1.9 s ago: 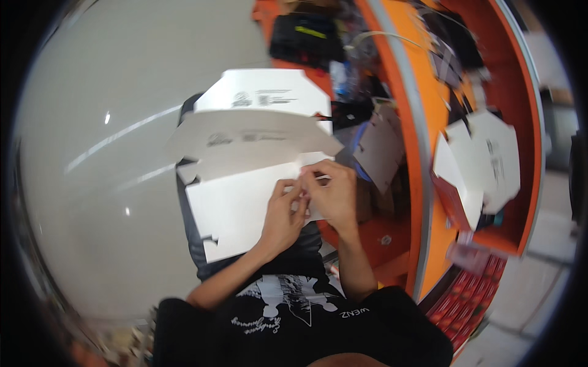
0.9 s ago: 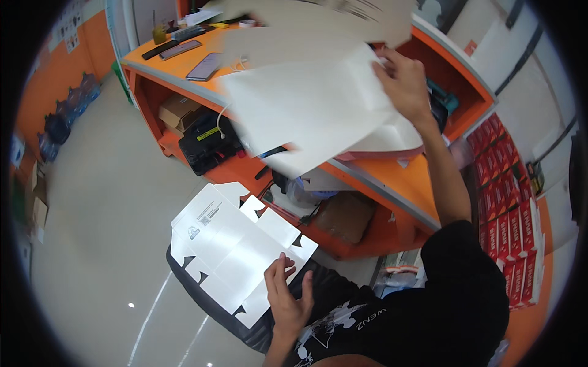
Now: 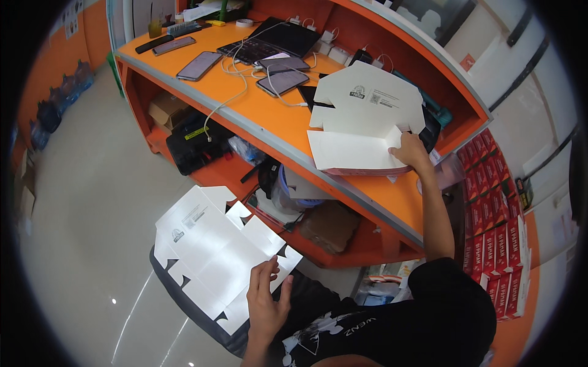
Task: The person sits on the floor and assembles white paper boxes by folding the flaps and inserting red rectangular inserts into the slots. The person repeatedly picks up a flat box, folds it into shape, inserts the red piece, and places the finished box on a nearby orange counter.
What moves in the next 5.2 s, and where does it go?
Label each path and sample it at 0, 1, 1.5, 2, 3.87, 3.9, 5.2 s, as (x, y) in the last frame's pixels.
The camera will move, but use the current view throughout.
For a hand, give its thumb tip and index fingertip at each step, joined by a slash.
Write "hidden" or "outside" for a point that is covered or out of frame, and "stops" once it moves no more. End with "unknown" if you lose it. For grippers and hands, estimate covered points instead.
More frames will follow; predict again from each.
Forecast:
white paper box blank with red outside: (221, 252) (213, 257) (208, 265) (207, 284) (202, 284) (202, 285) (196, 286)
left hand: (288, 277)/(277, 256) (255, 259)/(249, 250) (259, 252)/(253, 245) (253, 247)/(241, 239) (244, 257)/(230, 249) (245, 257)/(230, 249) (234, 263)/(244, 263)
right hand: (393, 150)/(402, 142) (272, 239)/(263, 218) (272, 242)/(272, 232) (273, 257)/(269, 250) (276, 289)/(256, 270) (273, 290)/(254, 272) (264, 276)/(260, 270)

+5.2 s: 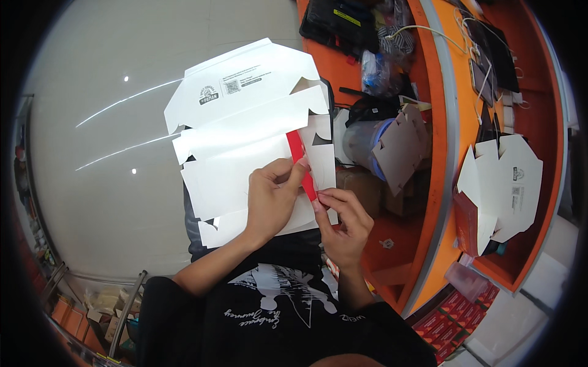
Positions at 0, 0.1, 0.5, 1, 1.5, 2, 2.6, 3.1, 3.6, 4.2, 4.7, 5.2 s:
white paper box blank with red outside: (246, 149) (248, 149) (249, 149) (250, 148) (259, 154) (259, 158) (252, 163) (256, 159) (495, 103) (482, 179) (494, 192) (494, 192)
white paper box blank with red outside: (322, 165) (322, 165) (322, 165) (322, 165) (322, 165) (322, 165) (322, 165) (322, 165) (322, 165) (322, 165) (322, 165) (265, 150)
left hand: (304, 161)/(310, 169) (306, 160)/(311, 171) (304, 162)/(308, 168) (308, 173)/(316, 180) (318, 200)/(319, 189) (314, 190)/(314, 172) (304, 189)/(311, 174) (307, 204)/(305, 164) (287, 251)/(297, 229) (306, 247)/(322, 233) (295, 219)/(305, 201) (303, 182)/(304, 171)
right hand: (316, 203)/(322, 195) (316, 205)/(321, 198) (309, 207)/(311, 202) (312, 196)/(313, 191) (336, 129)/(341, 116) (314, 165)/(315, 159) (305, 180)/(304, 172) (302, 168)/(305, 160) (535, 183)/(536, 176) (477, 220)/(489, 220) (375, 196)/(394, 174) (340, 175)/(347, 162)

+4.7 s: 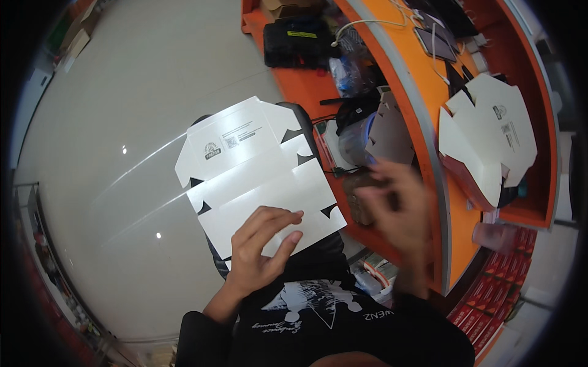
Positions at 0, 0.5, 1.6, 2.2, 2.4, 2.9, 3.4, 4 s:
white paper box blank with red outside: (257, 176) (258, 184) (256, 191) (256, 191) (256, 191) (253, 189) (243, 193) (247, 189)
left hand: (295, 233)/(297, 215) (300, 200)/(299, 190) (325, 180)/(311, 166) (325, 178)/(312, 165) (326, 178)/(311, 165) (313, 178)/(301, 164) (298, 200)/(293, 183) (299, 196)/(308, 192)
right hand: (363, 190)/(376, 165) (332, 183)/(333, 169) (327, 200)/(329, 176) (331, 202)/(335, 182) (331, 202)/(335, 181) (337, 207)/(337, 186) (313, 230)/(308, 208) (312, 215)/(309, 203)

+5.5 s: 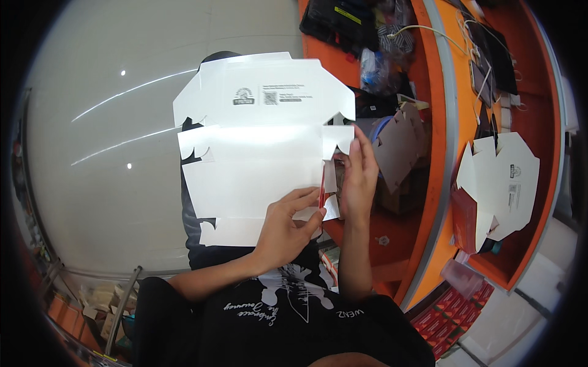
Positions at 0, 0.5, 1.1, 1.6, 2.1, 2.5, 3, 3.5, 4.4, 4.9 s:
white paper box blank with red outside: (262, 156) (261, 155) (256, 166) (357, 83) (482, 182) (485, 191) (492, 191) stops
white paper box blank with red outside: (319, 161) (319, 161) (319, 161) (319, 161) (319, 161) (319, 161) (254, 144) (243, 143) (258, 145) (263, 146)
left hand: (324, 210)/(326, 190) (319, 197)/(318, 174) (307, 196)/(313, 176) (325, 278)/(341, 260) (321, 259)/(332, 248) (339, 264)/(350, 252) (289, 191)/(292, 180) (288, 150)/(298, 150) (319, 179)/(316, 175) (320, 189)/(319, 172)
right hand: (356, 139)/(341, 129) (320, 160)/(321, 158) (311, 171)/(314, 169) (433, 142)/(434, 138) (482, 221)/(492, 218) (480, 225)/(492, 228) (316, 178)/(325, 164) (332, 198)/(360, 167) (327, 182)/(324, 168) (335, 143)/(335, 139)

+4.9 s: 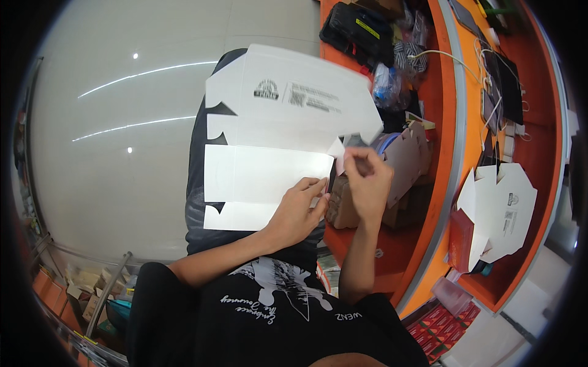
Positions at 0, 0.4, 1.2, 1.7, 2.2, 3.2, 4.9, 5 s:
white paper box blank with red outside: (276, 147) (278, 150) (315, 144) (484, 205) (468, 198) (489, 214) stops
stack of flat white box blanks: (407, 161) (407, 161) (407, 161) (407, 161) (407, 161) (396, 162) (416, 154) (416, 152)
left hand: (328, 197)/(327, 180) (328, 199)/(331, 184) (332, 270)/(355, 236) (306, 175)/(308, 166) (297, 155)/(294, 156) (295, 151)/(286, 157) (298, 147)/(286, 155) (297, 146)/(285, 154)
right hand: (348, 153)/(348, 149) (341, 159)/(343, 160) (381, 166)/(385, 162) (490, 240)/(491, 244) (462, 237)/(470, 241) (397, 196)/(399, 203) (423, 210)/(427, 201) (420, 208)/(425, 199)

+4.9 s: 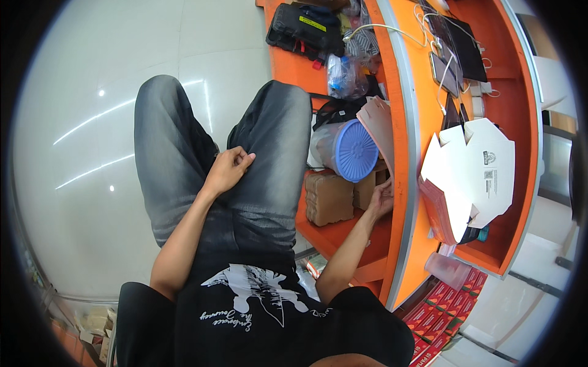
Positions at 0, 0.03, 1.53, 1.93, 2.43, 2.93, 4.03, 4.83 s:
stack of flat white box blanks: (379, 136) (378, 134) (224, 144) (235, 104) (233, 82) (197, 117) (208, 167) (209, 167)
left hand: (254, 154)/(244, 164) (252, 153)/(244, 163) (165, 173)/(158, 160) (142, 158)/(135, 139) (164, 145)/(154, 130) (171, 183)/(165, 172) (218, 126)/(232, 108) (219, 162)/(222, 120)
right hand: (399, 190)/(402, 180) (396, 189)/(398, 179) (286, 159)/(296, 142) (311, 135)/(315, 122) (293, 134)/(294, 124) (268, 114)/(262, 71) (233, 137)/(234, 130) (215, 176)/(226, 122)

